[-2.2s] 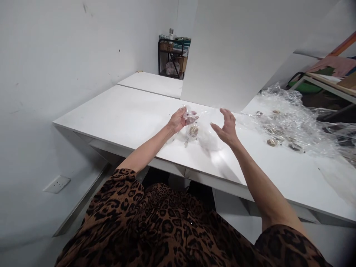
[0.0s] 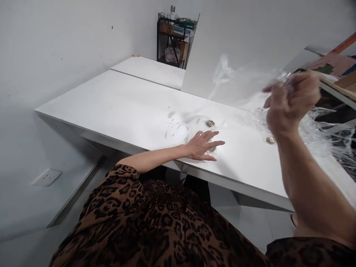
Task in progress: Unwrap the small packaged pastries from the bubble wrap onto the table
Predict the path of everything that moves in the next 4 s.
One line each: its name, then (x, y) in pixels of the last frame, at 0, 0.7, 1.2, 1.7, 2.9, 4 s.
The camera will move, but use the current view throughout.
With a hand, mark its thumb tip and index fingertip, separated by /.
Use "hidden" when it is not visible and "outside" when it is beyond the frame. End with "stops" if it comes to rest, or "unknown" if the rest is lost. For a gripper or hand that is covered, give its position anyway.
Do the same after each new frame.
clear plastic wrap: hidden (177, 84) (177, 86) (176, 92) (201, 124) (198, 133)
left hand: (215, 158)/(222, 145) (215, 125)/(215, 122) (177, 95)/(175, 88) (172, 89)/(174, 91) (169, 96)/(168, 97) (192, 125)/(192, 128)
right hand: (277, 79)/(284, 84) (213, 121)/(210, 114) (253, 123)/(251, 122) (250, 119)/(252, 112) (234, 120)/(235, 126) (214, 138)/(217, 126)

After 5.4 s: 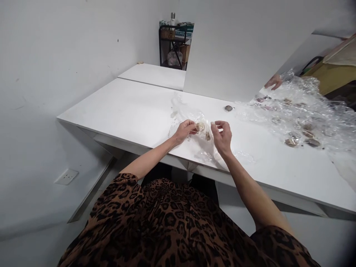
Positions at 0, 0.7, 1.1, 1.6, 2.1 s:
clear plastic wrap: (201, 135) (203, 140) (200, 141) (205, 143) (204, 138)
small round golden packaged pastry: (201, 128) (204, 132) (202, 134) (203, 137) (205, 141)
left hand: (198, 125)/(195, 126) (200, 130)/(198, 130) (197, 128)/(195, 128) (206, 132)/(202, 132) (192, 102)/(195, 108)
right hand: (210, 124)/(212, 126) (214, 123)/(216, 129) (210, 127)/(213, 133) (211, 124)/(214, 131) (212, 126)/(211, 126)

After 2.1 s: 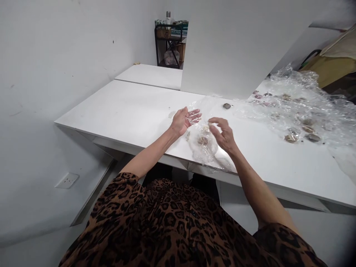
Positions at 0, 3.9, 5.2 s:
clear plastic wrap: hidden (178, 81) (198, 104)
left hand: (189, 102)/(192, 107) (212, 122)/(216, 116) (194, 84)/(202, 85)
right hand: (210, 126)/(208, 125) (245, 111)/(247, 112) (199, 109)/(206, 99)

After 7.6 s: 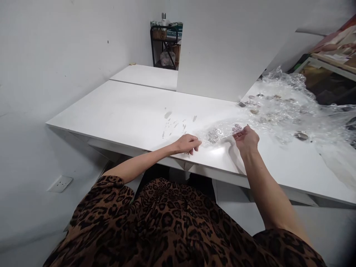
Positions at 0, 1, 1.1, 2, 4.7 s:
clear plastic wrap: (218, 133) (200, 121) (200, 125) (199, 130) (233, 132)
small round brown packaged pastry: (214, 135) (200, 127) (200, 128) (209, 137) hidden
left hand: (203, 141)/(196, 147) (195, 112)/(192, 114) (195, 113)/(192, 115) (185, 123)/(180, 119) (162, 100)/(161, 95)
right hand: (246, 122)/(245, 128) (214, 122)/(218, 122) (204, 127)/(209, 125) (207, 122)/(208, 121) (244, 133)/(243, 136)

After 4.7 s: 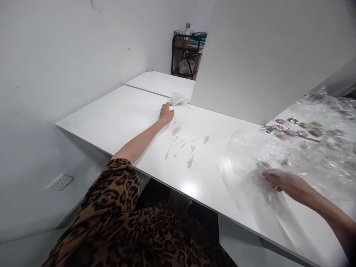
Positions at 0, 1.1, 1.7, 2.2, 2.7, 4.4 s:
clear plastic wrap: (179, 99) (189, 114) (210, 136) (222, 141) (190, 160) (203, 174)
small round purple packaged pastry: hidden (188, 115) (199, 139) (202, 146) (196, 154) (206, 162)
left hand: (172, 113)/(172, 108) (181, 88)/(179, 92) (185, 112)/(180, 113) (196, 113)/(191, 119) (183, 121)/(180, 125) (211, 145)/(214, 148)
right hand: (269, 172)/(267, 173) (271, 130)/(267, 129) (245, 132)/(248, 137) unknown

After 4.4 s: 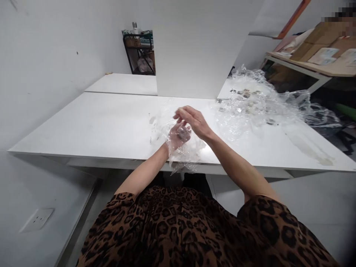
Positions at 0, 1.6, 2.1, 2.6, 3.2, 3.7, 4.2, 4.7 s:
clear plastic wrap: (182, 142) (206, 136) (222, 135) (245, 122) hidden hidden hidden hidden
clear plastic wrap with pastries: hidden hidden (151, 83) (151, 83) (151, 86) (149, 92) (177, 129) (189, 131)
left hand: (182, 120)/(186, 122) (214, 120)/(211, 121) (222, 118)/(214, 113) (177, 106)/(174, 100) (155, 93)/(151, 95) (169, 110)/(166, 108) (201, 163)/(201, 158) unknown
right hand: (182, 109)/(178, 116) (208, 125)/(207, 124) unknown

